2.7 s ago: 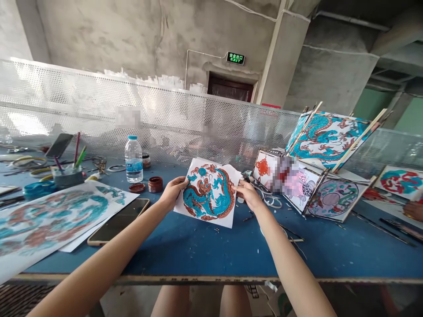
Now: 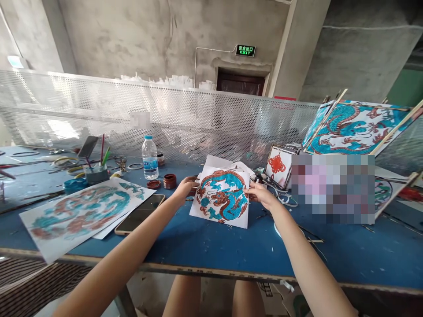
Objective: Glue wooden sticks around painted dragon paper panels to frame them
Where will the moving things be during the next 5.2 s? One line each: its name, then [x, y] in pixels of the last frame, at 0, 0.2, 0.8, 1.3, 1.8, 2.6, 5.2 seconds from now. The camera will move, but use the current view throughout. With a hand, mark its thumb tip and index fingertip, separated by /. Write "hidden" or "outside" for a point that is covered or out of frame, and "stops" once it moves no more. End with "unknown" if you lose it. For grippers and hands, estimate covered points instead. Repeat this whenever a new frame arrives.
square painted dragon paper panel: [222, 195] [222, 205] [219, 214] [219, 214] [219, 214] [213, 221] [210, 232]
left hand: [201, 184]/[198, 179] [201, 186]/[198, 180] [200, 190]/[197, 178] [204, 190]/[200, 179] [205, 192]/[203, 181] [203, 195]/[204, 187] [197, 193]/[200, 192]
right hand: [242, 191]/[241, 188] [241, 194]/[240, 192] [236, 200]/[237, 200] [236, 200]/[237, 200] [236, 200]/[237, 201] [234, 203]/[239, 211] [389, 236]/[398, 238]

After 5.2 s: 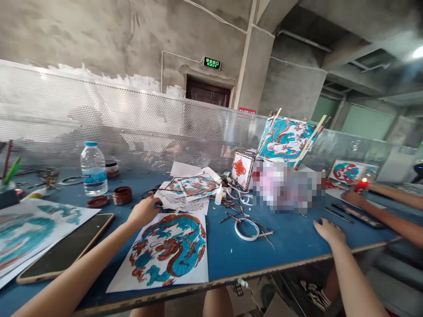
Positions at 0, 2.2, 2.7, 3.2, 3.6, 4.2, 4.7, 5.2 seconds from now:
small white glue bottle with yellow label: [219, 195] [219, 195] [219, 195] [219, 195] [219, 195] [218, 193] [202, 191] [149, 204]
left hand: [158, 208]/[162, 205] [177, 212]/[178, 211] [179, 212]/[180, 210] [170, 207]/[176, 201] [163, 210]/[170, 201] [165, 202]/[167, 197] [155, 207]/[159, 200] [155, 204]/[158, 201]

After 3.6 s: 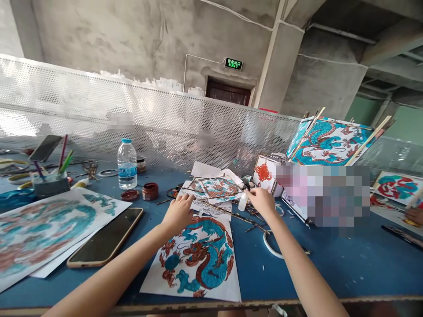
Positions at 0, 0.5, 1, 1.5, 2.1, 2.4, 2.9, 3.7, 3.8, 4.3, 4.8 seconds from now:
small white glue bottle with yellow label: [243, 202] [243, 197] [229, 193] [185, 203] [162, 242] [160, 242] [156, 248] [155, 247] [155, 247] [156, 248] [170, 234]
left hand: [189, 209]/[195, 200] [192, 201]/[193, 196] [181, 204]/[184, 197] [180, 201]/[182, 198] stops
right hand: [244, 190]/[248, 196] [242, 198]/[243, 194] [224, 199]/[228, 190] [178, 205]/[180, 204] [160, 253]/[161, 239] [160, 248]/[161, 236] [148, 259]/[156, 244] [145, 253]/[159, 244] [145, 252]/[160, 245] [145, 252]/[161, 246] [165, 220]/[165, 218]

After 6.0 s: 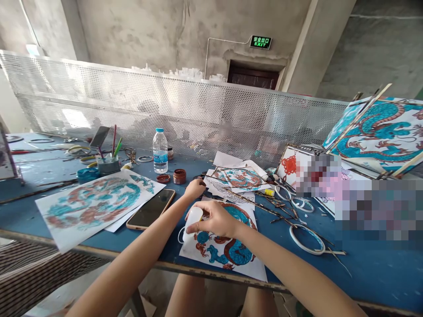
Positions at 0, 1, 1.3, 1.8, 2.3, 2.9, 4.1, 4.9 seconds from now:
small white glue bottle with yellow label: [193, 221] [193, 220] [196, 214] [203, 201] [208, 193] [212, 188] [222, 185] [278, 190]
left hand: [202, 189]/[206, 187] [202, 189]/[206, 187] [202, 189]/[206, 187] [203, 188]/[207, 185] [202, 183]/[204, 179] [202, 183]/[203, 179] [203, 184]/[203, 180] [199, 179]/[195, 173]
right hand: [185, 234]/[192, 223] [185, 229]/[193, 223] [188, 221]/[195, 216] [196, 206]/[203, 203] [201, 196]/[208, 196] [205, 190]/[210, 189] [223, 181]/[224, 181] [275, 191]/[283, 183]

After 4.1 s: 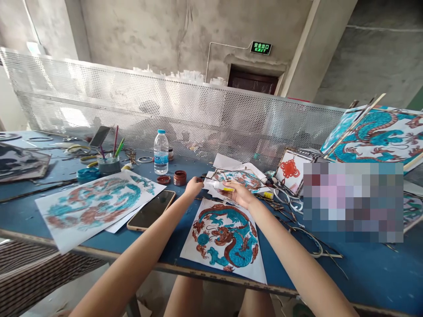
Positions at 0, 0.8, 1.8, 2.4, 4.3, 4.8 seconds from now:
small white glue bottle with yellow label: [223, 188] [278, 193] [269, 195] stops
thin dark wooden stick: [259, 208] [259, 208] [258, 208] [236, 191] [203, 237] [196, 243]
left hand: [203, 186]/[203, 181] [199, 180]/[195, 174] [203, 183]/[201, 178] [222, 188]/[224, 187] [196, 176]/[197, 176] [199, 174]/[201, 177]
right hand: [224, 183]/[225, 183] [274, 194]/[282, 186] [259, 206]/[260, 207] [250, 200]/[253, 203] [203, 247]/[204, 247] [192, 271]/[190, 245]

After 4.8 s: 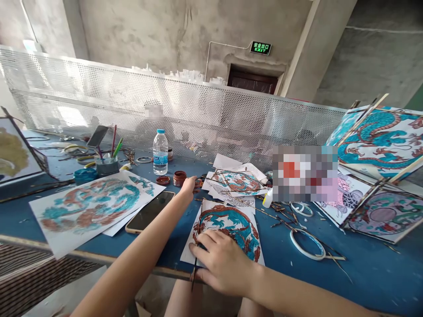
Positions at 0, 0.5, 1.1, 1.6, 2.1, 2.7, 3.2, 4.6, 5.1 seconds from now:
thin dark wooden stick: [197, 247] [196, 246] [191, 245] [191, 244] [191, 241] stops
right hand: [193, 276]/[190, 248] [191, 271]/[189, 243] [182, 271]/[185, 243] [182, 273]/[185, 240] [180, 274]/[187, 248] [176, 278]/[184, 250] [178, 276]/[185, 245] [179, 277]/[186, 247] [181, 273]/[186, 245]

